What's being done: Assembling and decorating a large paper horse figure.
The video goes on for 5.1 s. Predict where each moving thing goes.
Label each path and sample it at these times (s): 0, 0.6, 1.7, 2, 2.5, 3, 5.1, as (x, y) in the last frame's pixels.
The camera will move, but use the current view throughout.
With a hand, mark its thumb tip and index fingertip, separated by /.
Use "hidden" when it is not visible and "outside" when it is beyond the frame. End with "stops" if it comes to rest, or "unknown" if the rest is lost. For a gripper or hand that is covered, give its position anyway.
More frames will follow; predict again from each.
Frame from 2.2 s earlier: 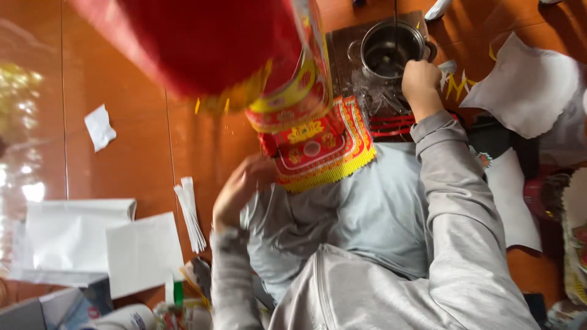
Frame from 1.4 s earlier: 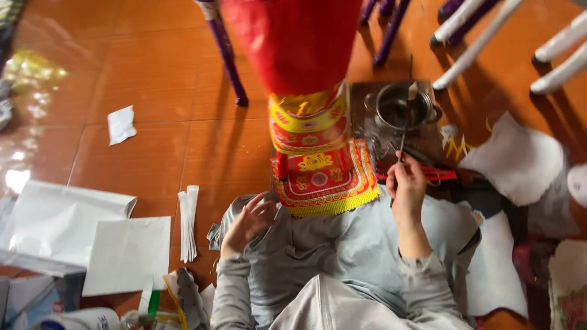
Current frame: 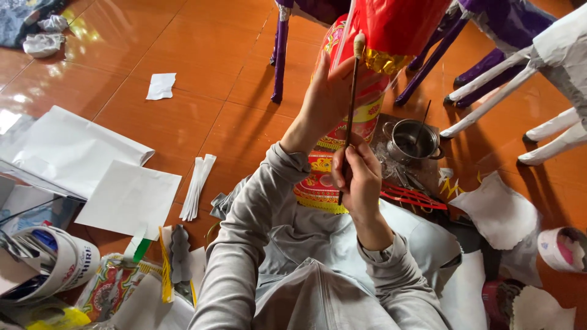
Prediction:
thin wooden glue brush: (350, 119) (392, 120) (457, 109) (438, 154) (442, 136) (447, 116) hidden
left hand: (323, 52)/(372, 51) (316, 52)/(364, 48) (325, 56)/(361, 43) (322, 116)/(342, 121) (266, 195)/(264, 195) (267, 175)/(266, 175) (319, 162)/(314, 150)
right hand: (353, 150)/(342, 133) (379, 148)/(376, 133) (433, 134)/(434, 124) (437, 172)/(436, 168) (431, 163)/(431, 164) (442, 146)/(438, 141) unknown

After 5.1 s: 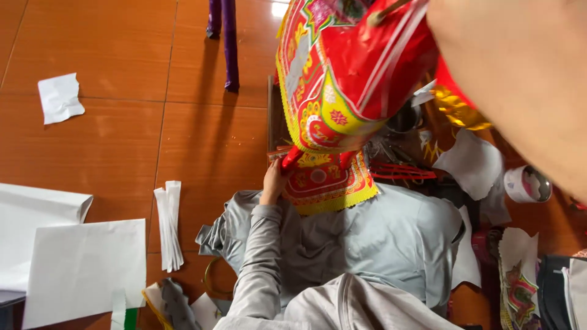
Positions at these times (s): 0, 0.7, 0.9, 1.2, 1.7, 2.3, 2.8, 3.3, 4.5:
left hand: (293, 169)/(283, 157) (287, 174)/(278, 161) (290, 172)/(279, 156) (273, 179)/(267, 166) (256, 202)/(252, 205) (262, 193)/(247, 186) (252, 193)/(240, 189) (212, 212)/(210, 212) (231, 269)/(227, 266)

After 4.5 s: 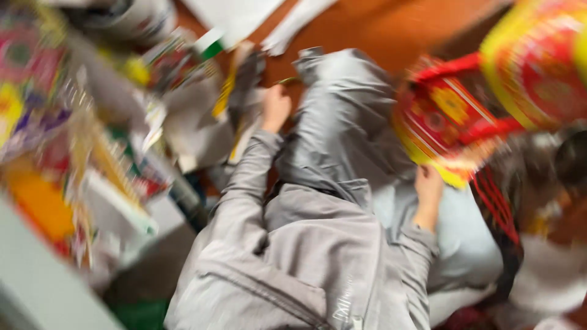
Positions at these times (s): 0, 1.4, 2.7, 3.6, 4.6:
left hand: (284, 94)/(284, 89) (231, 127)/(219, 128) (243, 123)/(237, 120) (354, 110)/(358, 105) (374, 148)/(373, 144)
right hand: (419, 165)/(420, 164) (435, 167)/(437, 166) (426, 164)/(426, 174) (413, 164)/(418, 160) (402, 169)/(405, 168)

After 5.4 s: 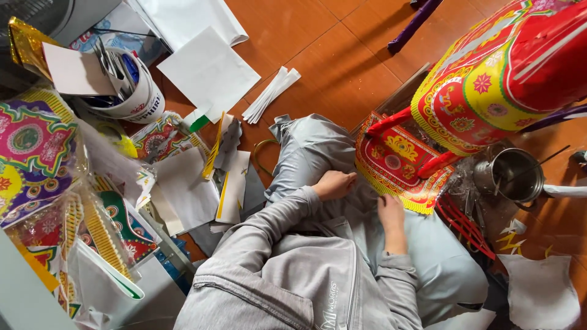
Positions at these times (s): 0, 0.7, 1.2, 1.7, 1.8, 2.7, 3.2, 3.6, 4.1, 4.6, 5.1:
gold and grey scalloped paper strips: (221, 147) (221, 147) (221, 138) (220, 138) (221, 134) (215, 127) (219, 130) (217, 129) (216, 138) stops
left hand: (353, 183)/(352, 180) (306, 136)/(309, 129) (227, 151)/(219, 145) (222, 153)/(211, 142) (222, 153)/(205, 141) (210, 139)/(206, 138) (210, 144)/(205, 135) (218, 145)/(209, 133) (327, 145)/(329, 142) (342, 170)/(343, 167) (341, 170)/(343, 167)
right hand: (379, 197)/(382, 196) (373, 196)/(375, 195) (377, 188)/(379, 186) (377, 186)/(380, 184) (378, 186)/(380, 184) (376, 187)/(377, 185) (376, 185)/(378, 183) (373, 186)/(376, 184) (372, 191)/(374, 189) (366, 194)/(368, 193) (364, 197)/(365, 195)

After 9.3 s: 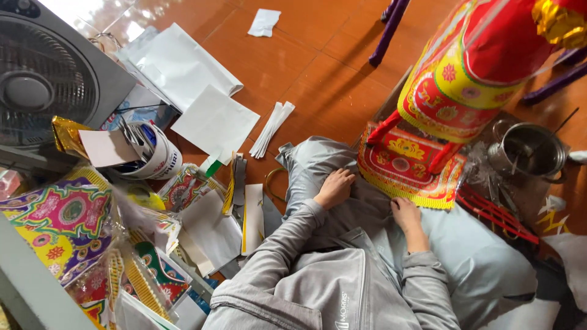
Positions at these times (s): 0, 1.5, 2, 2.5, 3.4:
left hand: (350, 186)/(354, 181) (425, 224)/(431, 223) (456, 261)/(470, 264) (469, 257)/(481, 258) (469, 259)/(481, 261)
right hand: (391, 202)/(392, 200) (552, 274)/(559, 263) (517, 299)/(524, 298) (561, 321)/outside outside

